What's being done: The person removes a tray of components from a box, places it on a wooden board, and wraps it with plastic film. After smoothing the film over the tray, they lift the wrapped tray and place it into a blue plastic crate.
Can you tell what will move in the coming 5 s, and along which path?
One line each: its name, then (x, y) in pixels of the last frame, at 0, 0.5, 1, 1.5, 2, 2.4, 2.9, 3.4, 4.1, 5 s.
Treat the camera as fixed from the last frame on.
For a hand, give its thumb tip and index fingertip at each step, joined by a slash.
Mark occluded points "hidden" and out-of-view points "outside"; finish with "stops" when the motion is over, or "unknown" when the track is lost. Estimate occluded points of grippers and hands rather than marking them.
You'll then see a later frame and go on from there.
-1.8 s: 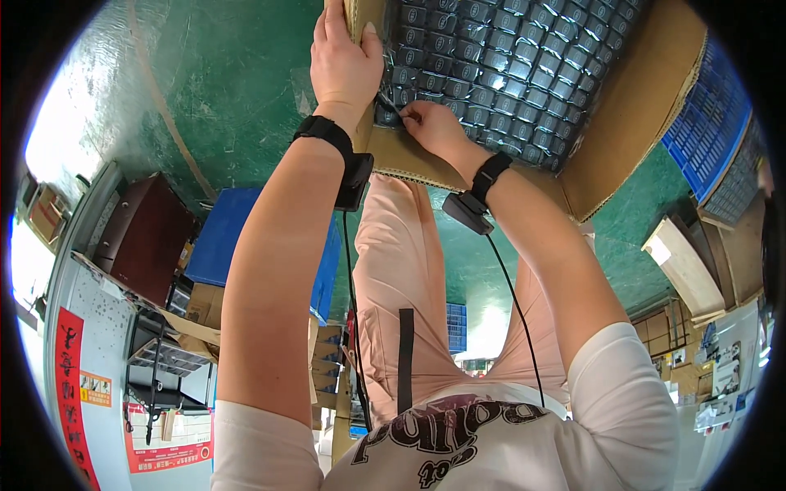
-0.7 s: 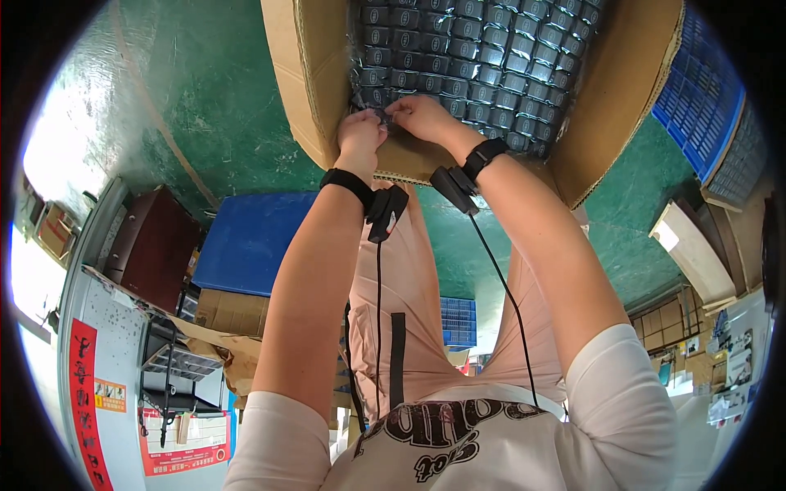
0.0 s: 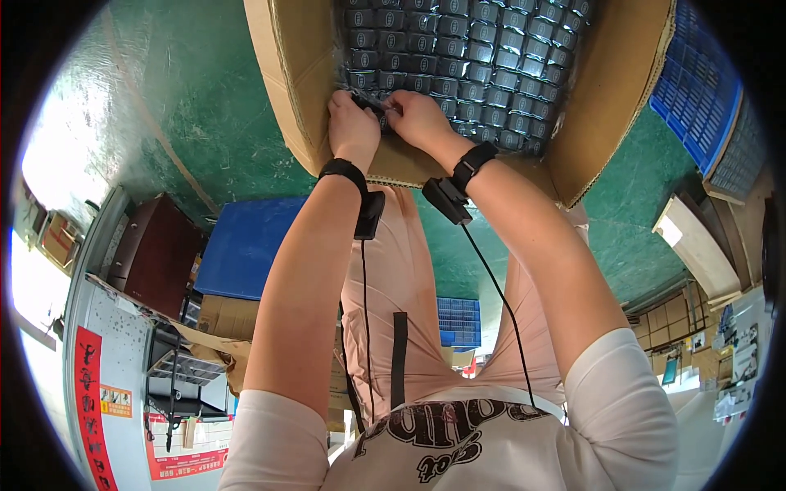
small black component: (375, 110) (376, 118) (364, 124) (371, 124) (372, 125) hidden hidden hidden hidden hidden
left hand: (366, 108)/(350, 99) (362, 123)/(353, 112) (354, 124)/(346, 109) (359, 123)/(346, 110) (360, 115)/(350, 112) (367, 126)/(362, 119) (354, 141)/(350, 132) (319, 277)/(317, 270) (321, 283)/(328, 284) (485, 265)/(480, 264)
right hand: (393, 112)/(391, 105) (396, 112)/(396, 104) (380, 128)/(378, 125) (379, 119)/(381, 121) (379, 118)/(376, 122) (385, 137)/(376, 132) (452, 130)/(453, 129) (634, 175)/(630, 173) (585, 320)/(586, 319) (660, 309)/(655, 305)

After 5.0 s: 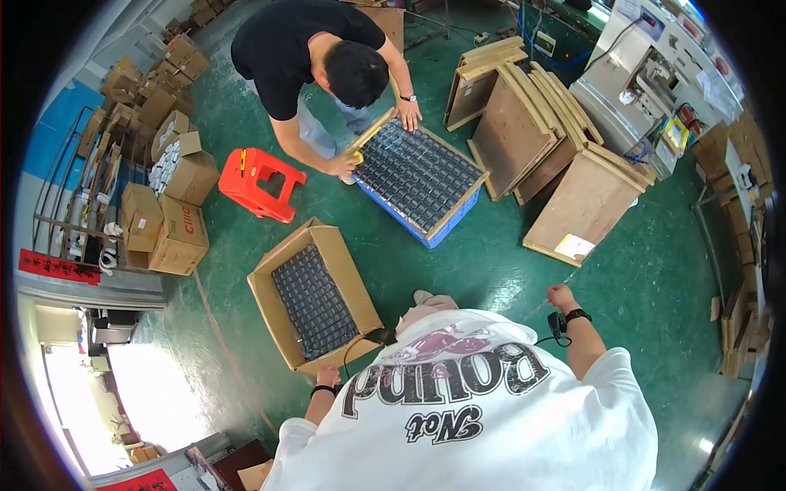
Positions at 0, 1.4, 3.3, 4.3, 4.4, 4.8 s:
left hand: (337, 368)/(339, 370) (408, 324)/(402, 327) (374, 298)/(377, 296) (377, 255)/(375, 256) (389, 238)/(386, 239) (432, 229)/(422, 238)
right hand: (549, 293)/(548, 298) (540, 175)/(542, 177) (553, 200)/(553, 200) (508, 158)/(510, 160) (498, 162)/(500, 163) (481, 176)/(485, 170)

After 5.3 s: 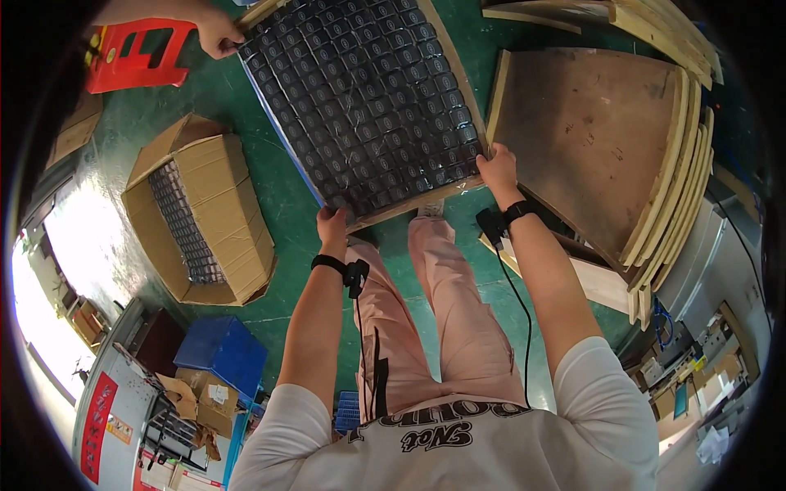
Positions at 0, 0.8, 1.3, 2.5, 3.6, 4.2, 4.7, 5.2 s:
film-wrapped sheet of black components: (365, 104) (367, 107) (344, 90) (159, 245) (192, 231) (190, 231) (180, 245) (181, 241)
left hand: (342, 208)/(329, 203) (335, 215)/(327, 208) (304, 226)/(299, 216) (166, 314)/(167, 305) (193, 280)/(191, 273) (193, 282)/(188, 275) (192, 292)/(188, 283) (203, 288)/(199, 282)
right hand: (481, 154)/(494, 147) (485, 156)/(489, 154) (484, 157)/(488, 144) (216, 300)/(221, 283) (246, 272)/(253, 263) (248, 273)/(254, 266) (235, 284)/(241, 275) (231, 304)/(233, 299)

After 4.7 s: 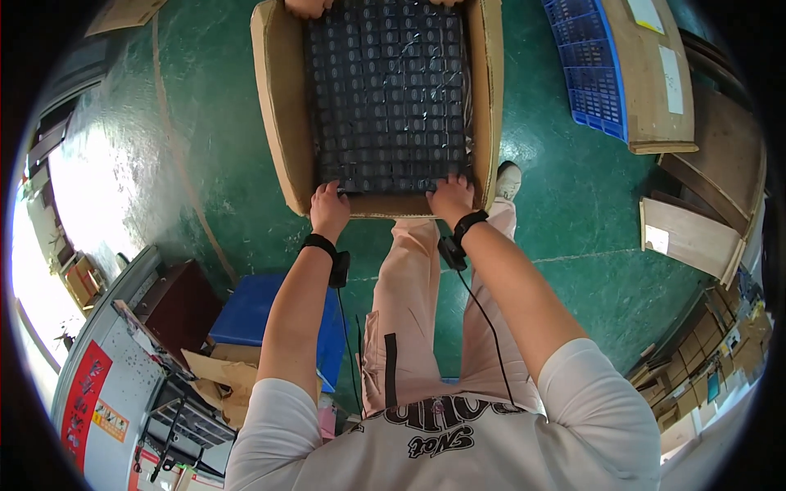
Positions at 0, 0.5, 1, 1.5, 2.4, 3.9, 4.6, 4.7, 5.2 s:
film-wrapped sheet of black components: (391, 96) (410, 85) stops
left hand: (344, 195)/(338, 180) (351, 198)/(337, 191) (332, 178)/(324, 178) (338, 288)/(334, 287) (506, 134)/(499, 135) (543, 178)/(538, 170) (543, 186)/(539, 180) (538, 184)/(534, 177) (539, 168)/(533, 162)
right hand: (442, 193)/(453, 183) (455, 216)/(457, 210) (563, 324)/(563, 325) (604, 322)/(601, 322) (662, 298)/(657, 299) (717, 223)/(713, 226) stops

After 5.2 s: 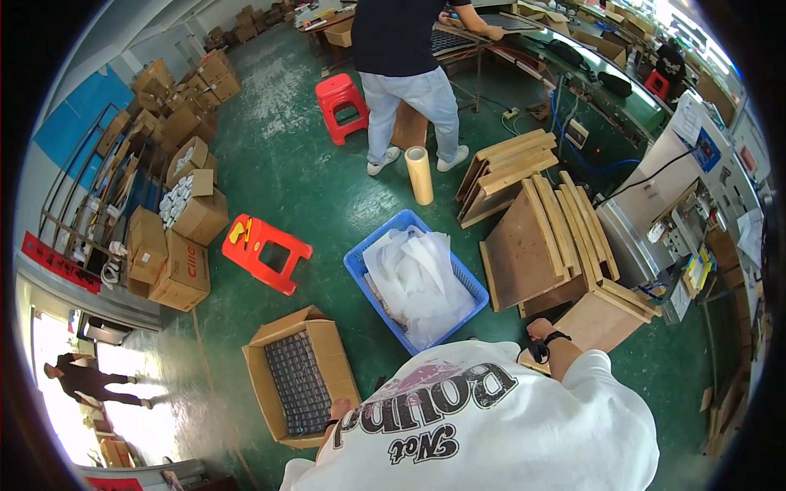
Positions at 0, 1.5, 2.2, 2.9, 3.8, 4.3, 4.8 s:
left hand: (351, 405)/(349, 403) (351, 406)/(348, 409) (354, 408)/(351, 411) (354, 407)/(349, 410) (354, 402)/(353, 411) (362, 407)/(362, 418) (376, 406)/(376, 418)
right hand: (530, 328)/(530, 335) (527, 326)/(531, 324) (526, 330)/(531, 328) (525, 327)/(531, 325) (527, 330)/(533, 328) (529, 328)/(534, 326) (521, 307)/(526, 305)

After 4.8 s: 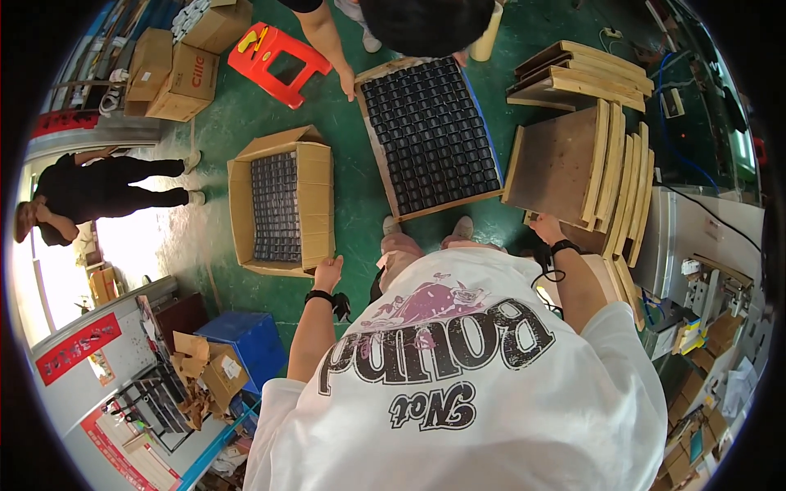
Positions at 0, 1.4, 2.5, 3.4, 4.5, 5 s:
clear plastic film: hidden hidden outside outside (364, 40) (423, 115)
left hand: (340, 257)/(336, 269) (347, 91)/(345, 90) outside unknown
right hand: (531, 223)/(537, 224) (508, 113)/(513, 108) outside outside (452, 30)/(450, 24) (488, 121)/(486, 117)

